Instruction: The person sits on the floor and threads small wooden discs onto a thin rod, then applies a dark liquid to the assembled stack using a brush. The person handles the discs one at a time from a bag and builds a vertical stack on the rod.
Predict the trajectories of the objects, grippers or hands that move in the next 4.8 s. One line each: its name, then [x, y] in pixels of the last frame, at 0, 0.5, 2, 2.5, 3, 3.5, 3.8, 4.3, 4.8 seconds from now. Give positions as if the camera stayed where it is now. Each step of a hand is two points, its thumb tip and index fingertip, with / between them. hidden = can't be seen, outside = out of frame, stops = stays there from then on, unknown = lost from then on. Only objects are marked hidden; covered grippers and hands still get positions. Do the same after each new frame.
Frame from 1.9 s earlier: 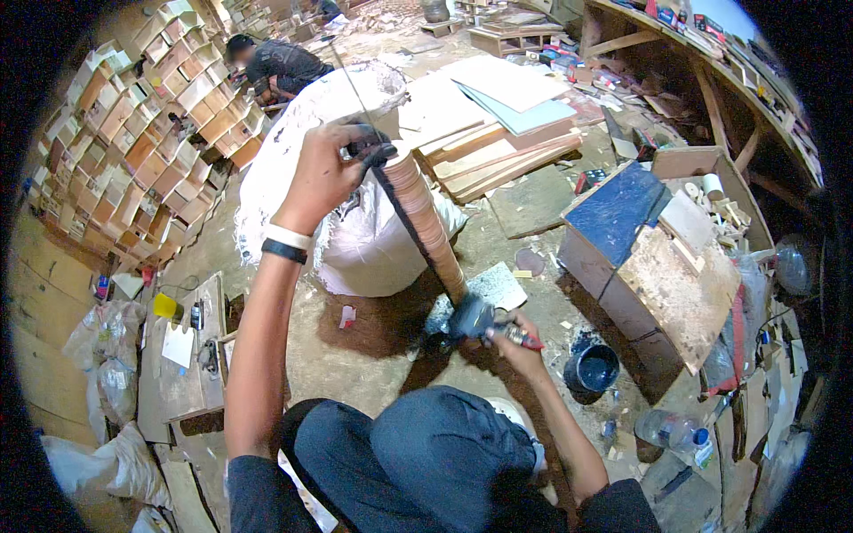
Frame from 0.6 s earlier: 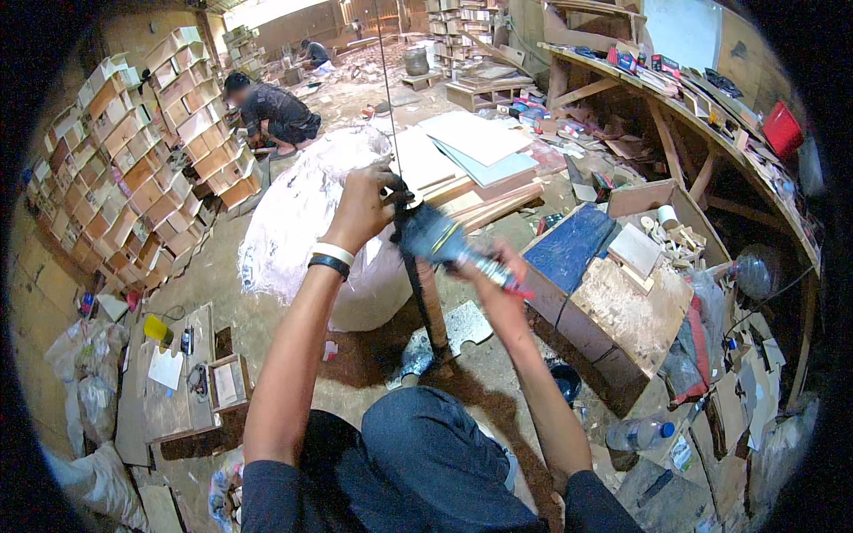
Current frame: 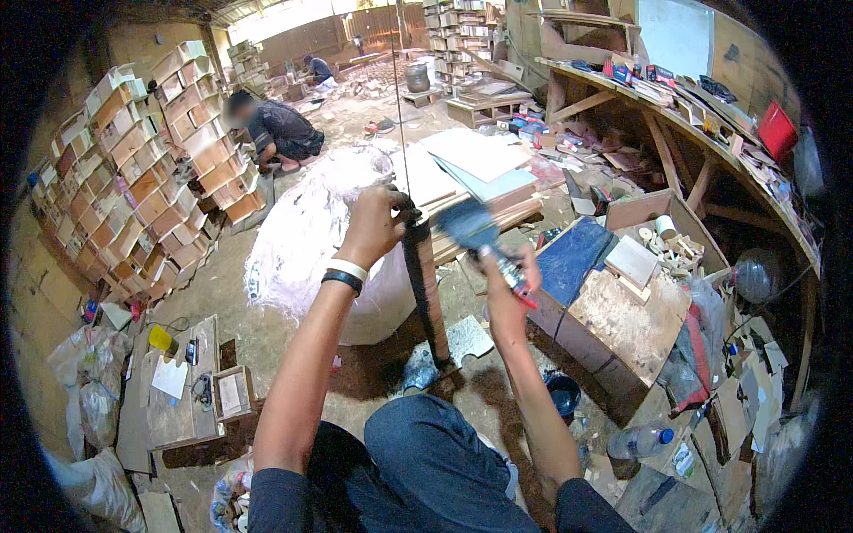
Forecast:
stack of wooden discs on a thin rod: [425, 282] [425, 293] [423, 306] [430, 286] [433, 279] [435, 281] [426, 273] stops
paintbrush with red-tipped handle: [485, 247] [469, 248] [476, 235] [495, 233] [463, 332] [463, 367] [560, 365] [560, 390] [604, 375]
left hand: [398, 215]/[405, 207] [381, 219]/[398, 209] [370, 248]/[389, 238] [396, 229]/[405, 217] [424, 203]/[421, 198] [418, 198]/[420, 190] [404, 189]/[398, 185] [392, 187]/[390, 180] [395, 186]/[394, 178]
right hand: [472, 264]/[486, 270] [474, 256]/[485, 251] [484, 241]/[487, 224] [495, 238]/[505, 231] [460, 335]/[463, 327] [462, 372]/[466, 363] [556, 369]/[563, 367] [557, 393]/[566, 390] [599, 381]/[612, 368]

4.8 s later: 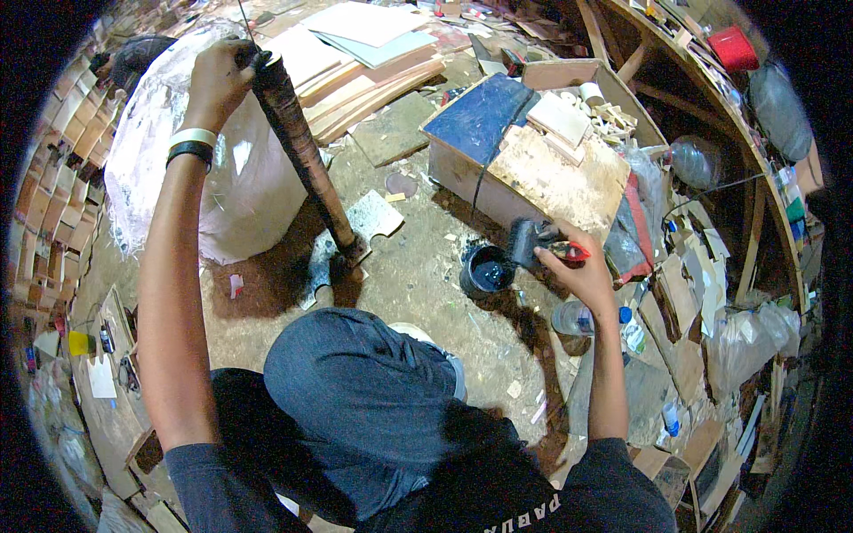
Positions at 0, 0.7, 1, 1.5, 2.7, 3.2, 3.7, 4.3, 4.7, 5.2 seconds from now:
paintbrush with red-tipped handle: [544, 245] [508, 277] [518, 277] [399, 178] [337, 127] [338, 133] [365, 235] [367, 234] [352, 74] [358, 95]
left hand: [253, 58]/[252, 49] [271, 58]/[266, 52] [279, 60]/[281, 50] [293, 56]/[297, 45] [285, 55]/[279, 53] [263, 68]/[270, 55] [256, 71]/[264, 57] [259, 73]/[267, 59] [256, 73]/[271, 59] [258, 79]/[277, 62]
right hand: [539, 253]/[553, 237] [509, 287]/[516, 282] [514, 284]/[525, 283] [404, 200]/[412, 188] [344, 162]/[350, 149] [343, 156]/[346, 142] [365, 241]/[361, 229] [368, 239]/[369, 229] [361, 107]/[374, 96] [368, 119]/[375, 105]

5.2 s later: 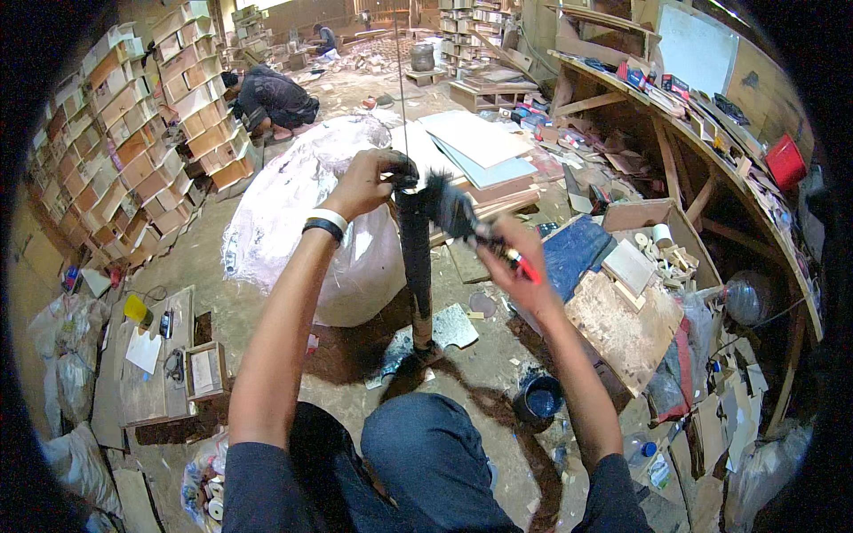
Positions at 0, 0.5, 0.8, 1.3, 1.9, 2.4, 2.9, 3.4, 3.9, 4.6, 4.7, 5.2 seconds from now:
stack of wooden discs on a thin rod: [417, 263] [422, 265] [420, 261] [417, 262] [408, 256] [403, 267] [401, 268] [407, 262] [405, 259] [399, 263] [396, 261] [402, 264]
paintbrush with red-tipped handle: [475, 229] [467, 277] [456, 316] [449, 273] [432, 348] [429, 375] [437, 360] [441, 367] [435, 373] [442, 322] [445, 261] [444, 370]
left hand: [393, 184]/[412, 174] [403, 181]/[417, 172] [409, 182]/[418, 173] [416, 173]/[415, 165] [399, 166]/[398, 159] [395, 167]/[390, 161] [387, 164]/[380, 158] [391, 168]/[388, 159] [389, 165]/[386, 157] [386, 171]/[392, 162] [385, 172]/[389, 164] [381, 177]/[391, 167]
right hand: [478, 252]/[486, 242] [470, 290]/[477, 282] [457, 328]/[457, 315] [451, 300]/[453, 290] [431, 354]/[429, 343] [429, 376]/[428, 366] [438, 363]/[440, 357] [442, 369]/[443, 363] [438, 375]/[439, 365] [445, 331]/[445, 323] [449, 282]/[453, 271] [445, 373]/[445, 362]

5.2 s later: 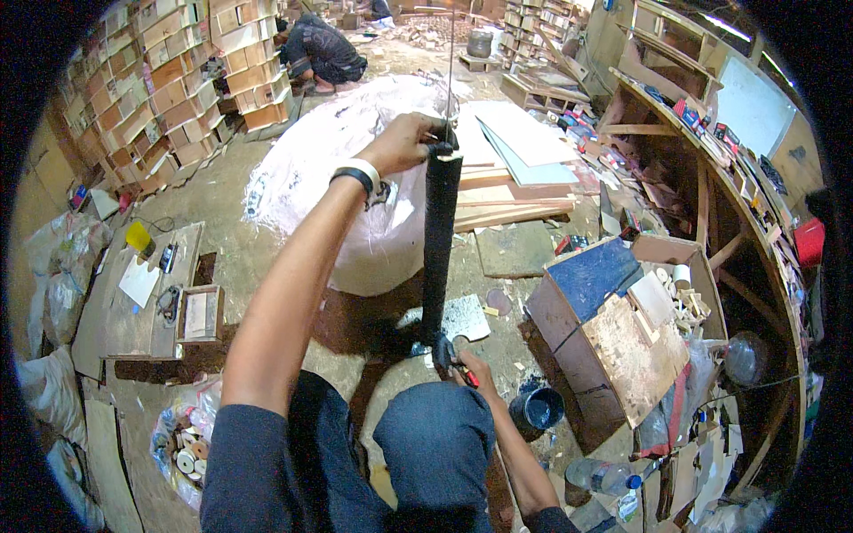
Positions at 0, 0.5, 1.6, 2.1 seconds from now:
stack of wooden discs on a thin rod: [439, 244] [447, 249] [460, 264] [460, 261]
paintbrush with red-tipped handle: [452, 361] [507, 243] [537, 304] [534, 322]
left hand: [438, 149]/[449, 141] [450, 156]/[462, 146] [472, 174]/[474, 170] [483, 169]/[473, 165]
right hand: [452, 364]/[455, 353] [505, 261]/[513, 257] [540, 311]/[548, 311] [538, 329]/[546, 325]

